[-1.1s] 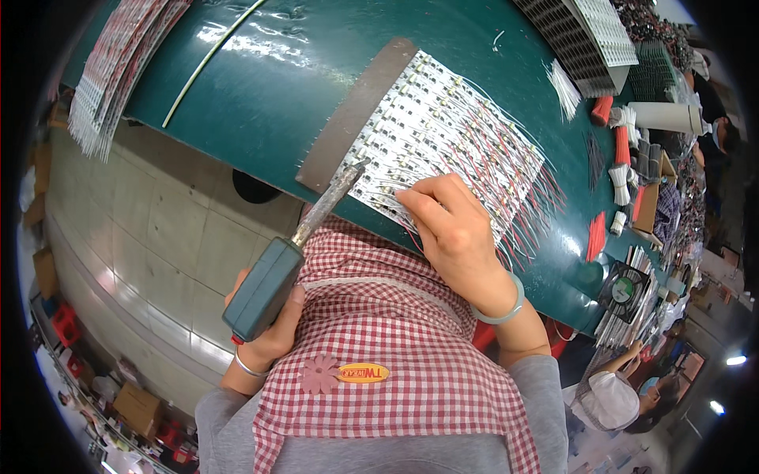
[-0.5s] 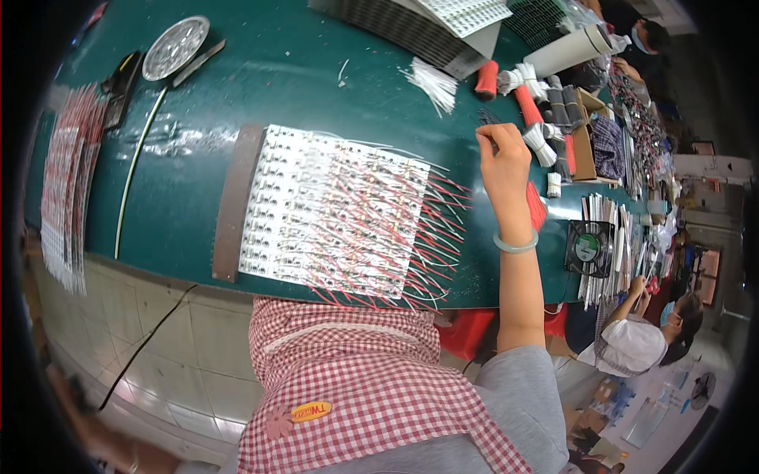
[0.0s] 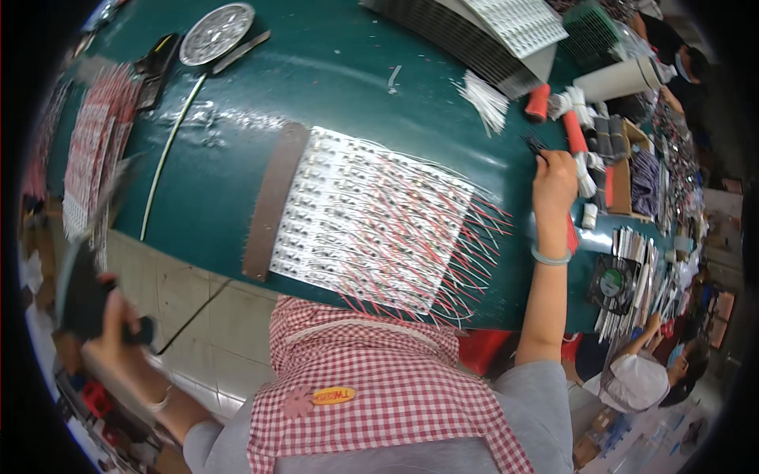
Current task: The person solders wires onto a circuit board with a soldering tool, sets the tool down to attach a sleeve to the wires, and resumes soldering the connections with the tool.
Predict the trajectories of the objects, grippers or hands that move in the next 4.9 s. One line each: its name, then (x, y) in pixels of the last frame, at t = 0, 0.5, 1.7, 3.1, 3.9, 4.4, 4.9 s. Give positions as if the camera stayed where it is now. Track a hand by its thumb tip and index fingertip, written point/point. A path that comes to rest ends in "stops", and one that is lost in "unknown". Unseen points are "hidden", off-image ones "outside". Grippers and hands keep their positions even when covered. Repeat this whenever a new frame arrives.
dark green soldering gun: (83, 284) (73, 112) (179, 205) (278, 223) (270, 226) (279, 222) (263, 231)
bunch of short black wires: (537, 148) (540, 146) (518, 139) (366, 142) stops
left hand: (114, 292)/(90, 266) (127, 119)/(117, 112) (217, 233)/(189, 189) (286, 242)/(279, 226) (278, 245)/(268, 225) (285, 242)/(276, 226) (278, 249)/(269, 227)
right hand: (541, 158)/(543, 153) (546, 161)/(547, 156) (533, 154)/(525, 143) (381, 176)/(366, 148) stops

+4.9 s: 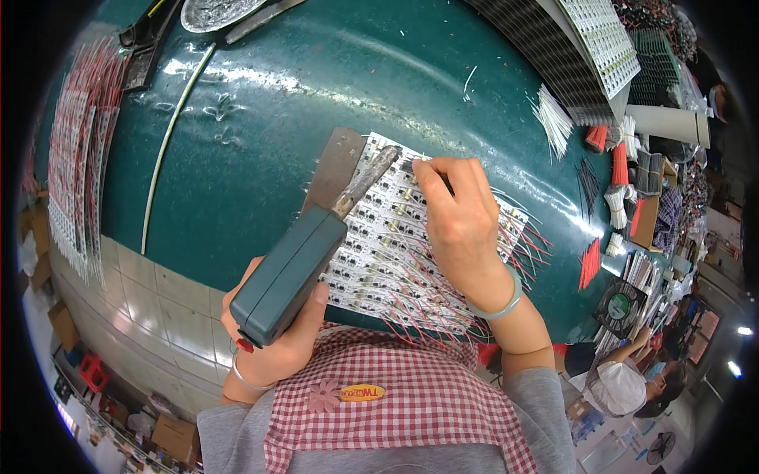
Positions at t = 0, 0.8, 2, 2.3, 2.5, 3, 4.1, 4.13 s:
dark green soldering gun: (299, 264) (309, 272) (295, 280) (296, 286) (302, 288) (309, 289) (301, 303) (302, 303)
bunch of short black wires: (441, 178) (439, 192) (437, 193) (433, 204) (431, 205) (432, 205) (427, 215) (426, 216)
left hand: (318, 286)/(306, 260) (318, 294)/(308, 273) (313, 300)/(303, 279) (312, 306)/(300, 282) (313, 307)/(302, 287) (316, 306)/(306, 294) (308, 319)/(297, 298) (309, 320)/(297, 298)
right hand: (433, 194)/(424, 163) (429, 206)/(418, 176) (427, 210)/(418, 178) (420, 219)/(412, 191) (421, 219)/(411, 191) (421, 217)/(409, 192) (421, 231)/(401, 206) (420, 231)/(400, 206)

